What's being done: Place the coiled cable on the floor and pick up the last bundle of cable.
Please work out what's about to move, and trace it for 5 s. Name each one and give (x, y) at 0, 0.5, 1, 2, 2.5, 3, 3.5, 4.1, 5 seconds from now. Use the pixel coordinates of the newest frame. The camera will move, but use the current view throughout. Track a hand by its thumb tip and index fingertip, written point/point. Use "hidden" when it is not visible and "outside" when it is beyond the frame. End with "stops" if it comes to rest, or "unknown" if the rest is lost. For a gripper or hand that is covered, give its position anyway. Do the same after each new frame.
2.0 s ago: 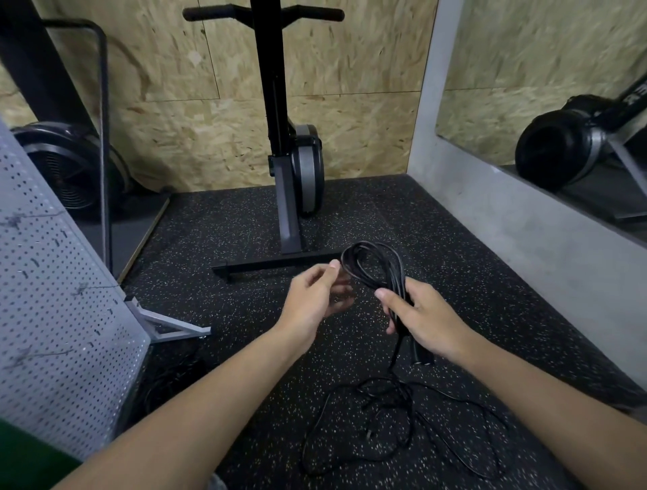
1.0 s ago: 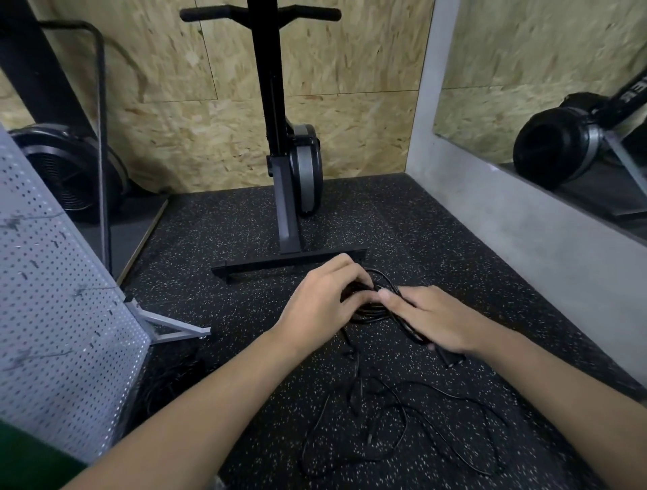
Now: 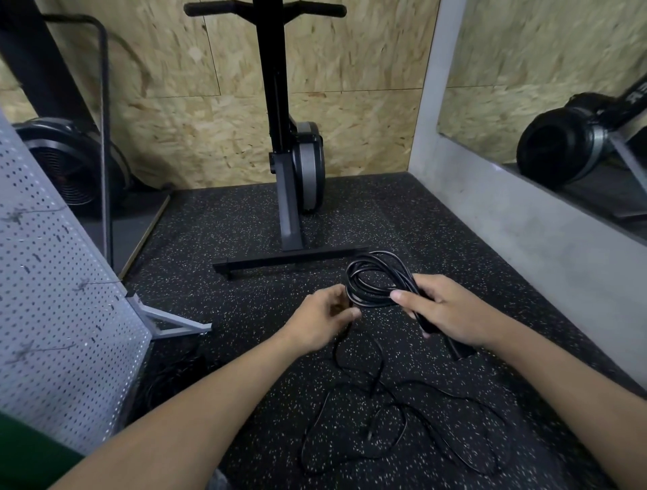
long black cable with USB plug: (384, 281) (387, 259) (401, 246) (437, 243) (389, 280) (374, 302) (383, 292) (390, 272) (413, 251)
left hand: (358, 310)/(359, 307) (356, 271)/(360, 272) (374, 315)/(380, 311) (397, 348)/(391, 349) (369, 284)/(363, 281) (370, 276)/(350, 279) (346, 284)/(344, 295) (362, 281)/(367, 295) (345, 315)/(364, 324)
right hand: (392, 293)/(405, 311) (382, 272)/(380, 280) (386, 264)/(390, 280) (428, 260)/(430, 269) (393, 295)/(396, 297) (375, 316)/(390, 332) (393, 302)/(403, 319) (380, 291)/(376, 293) (396, 271)/(400, 280)

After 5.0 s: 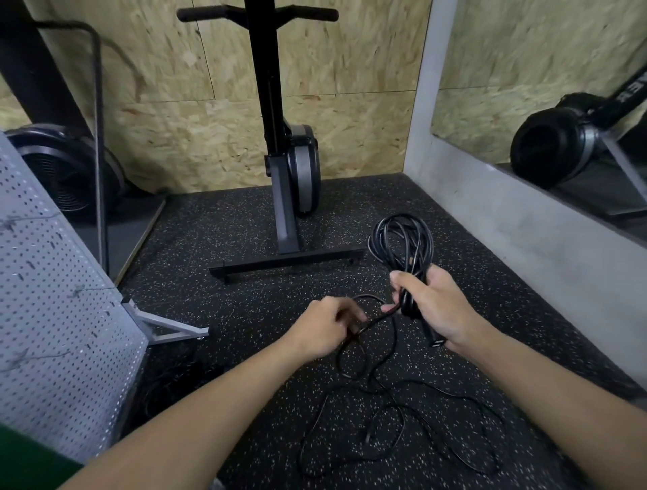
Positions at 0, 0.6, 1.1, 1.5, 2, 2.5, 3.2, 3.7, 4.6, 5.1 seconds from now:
long black cable with USB plug: (406, 253) (428, 239) (415, 254) (383, 299) (354, 330) (399, 273) (389, 278) (440, 232) (367, 312) (366, 317)
left hand: (340, 317)/(360, 326) (391, 348)/(395, 358) (404, 325)/(361, 335) (366, 263)/(344, 281) (350, 257)/(319, 279) (340, 293)/(343, 307) (372, 294)/(367, 306) (375, 351)/(374, 359) (371, 299)/(361, 290) (364, 347)/(378, 280)
right hand: (390, 273)/(395, 281) (409, 258)/(411, 264) (414, 277)/(417, 281) (384, 297)/(383, 311) (353, 340)/(372, 350) (397, 282)/(398, 306) (371, 283)/(361, 305) (415, 248)/(414, 252) (349, 325)/(356, 334) (359, 336)/(371, 346)

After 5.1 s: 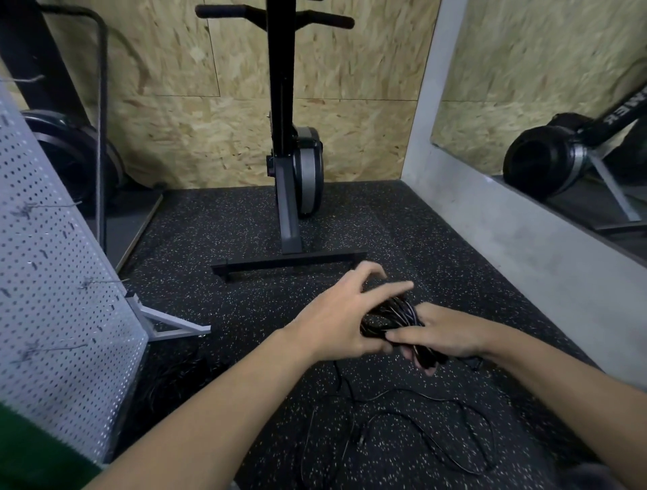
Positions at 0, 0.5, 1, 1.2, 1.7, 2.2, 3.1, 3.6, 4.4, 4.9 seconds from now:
long black cable with USB plug: (394, 316) (407, 331) (397, 336) (390, 322) (407, 286) (402, 288) (448, 269) (413, 325) (399, 310) (411, 306)
left hand: (393, 345)/(408, 281) (388, 340)/(400, 311) (387, 352)/(386, 344) (389, 350)/(392, 309) (369, 285)/(379, 292) (370, 283)/(379, 278) (402, 335)/(392, 341) (416, 326)/(390, 298) (366, 270)/(354, 303) (363, 291)/(362, 304)
right hand: (387, 335)/(397, 345) (407, 359)/(400, 333) (405, 345)/(410, 332) (403, 340)/(409, 329) (407, 307)/(412, 305) (393, 321)/(389, 289) (430, 288)/(435, 282) (397, 353)/(405, 337) (402, 337)/(417, 350) (410, 328)/(414, 331)

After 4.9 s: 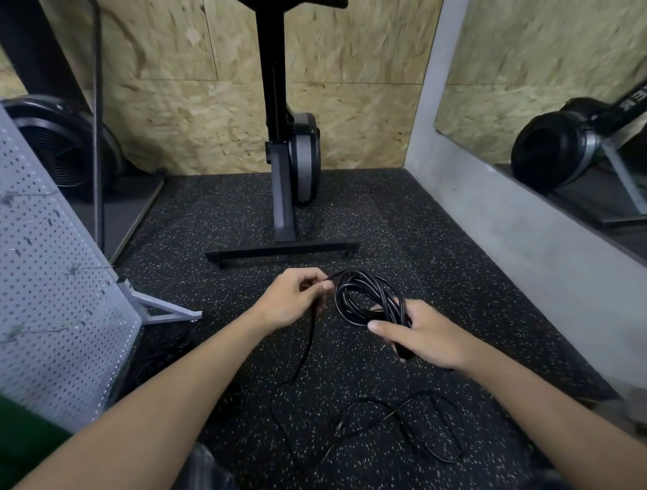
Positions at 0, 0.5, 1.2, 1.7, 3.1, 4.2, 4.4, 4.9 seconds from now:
long black cable with USB plug: (374, 300) (388, 279) (370, 287) (396, 274) (377, 379) (390, 281) (377, 319) (387, 264)
left hand: (330, 283)/(329, 296) (343, 276)/(363, 271) (339, 286)/(344, 279) (364, 280)/(362, 287) (363, 306)/(336, 294) (376, 315)/(355, 337) (372, 330)/(361, 324) (334, 299)/(326, 322)
right hand: (368, 322)/(373, 325) (375, 291)/(377, 307) (355, 318)/(354, 312) (381, 300)/(378, 311) (391, 407)/(400, 402) (407, 300)/(416, 275) (388, 335)/(389, 312) (379, 301)/(387, 295)

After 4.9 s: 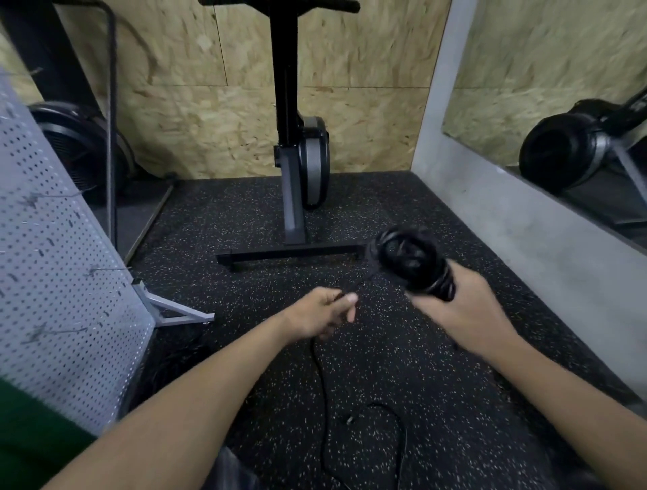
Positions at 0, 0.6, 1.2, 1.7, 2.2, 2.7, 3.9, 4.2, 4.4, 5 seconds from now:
long black cable with USB plug: (412, 263) (402, 333) (388, 281) (414, 310) (376, 322) (421, 274) (405, 272) (414, 281) (405, 299) (371, 319)
left hand: (357, 298)/(349, 322) (408, 313)/(392, 318) (356, 278)/(357, 296) (419, 322)/(409, 321) (373, 288)/(378, 294) (395, 301)/(392, 326) (377, 302)/(378, 332) (405, 331)/(405, 334) (411, 316)/(403, 320) (376, 295)/(367, 298)
right hand: (406, 300)/(414, 294) (412, 343)/(409, 330) (391, 306)/(397, 299) (425, 331)/(430, 315) (384, 332)/(392, 327) (424, 297)/(429, 288) (401, 309)/(407, 289) (428, 307)/(426, 273) (422, 326)/(411, 293) (388, 345)/(384, 314)

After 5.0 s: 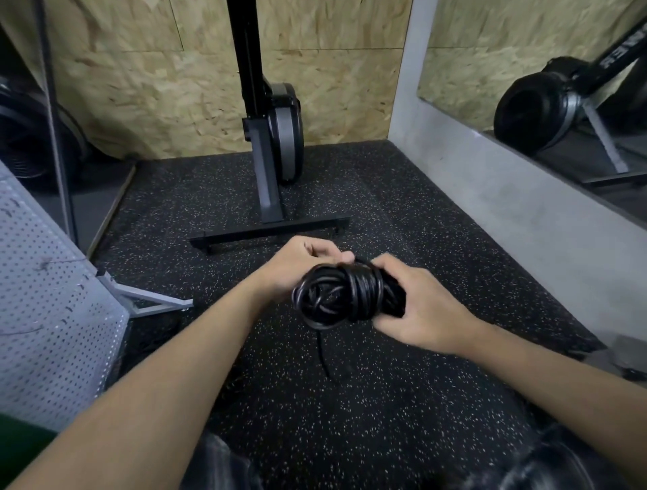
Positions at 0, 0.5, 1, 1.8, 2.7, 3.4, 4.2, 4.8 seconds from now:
long black cable with USB plug: (351, 293) (396, 249) (366, 322) (395, 282) (377, 279) (395, 255) (390, 263) (380, 262)
left hand: (355, 267)/(345, 272) (384, 301)/(381, 319) (367, 272)/(332, 269) (361, 310)/(361, 308) (352, 246)/(352, 250) (361, 262)/(365, 251) (360, 245)/(366, 215) (360, 252)/(347, 225)
right hand: (370, 318)/(364, 287) (412, 275)/(414, 236) (393, 327)/(372, 309) (414, 293)/(409, 262) (385, 299)/(374, 272) (391, 279)/(382, 259) (392, 292)/(380, 279) (369, 279)/(375, 232)

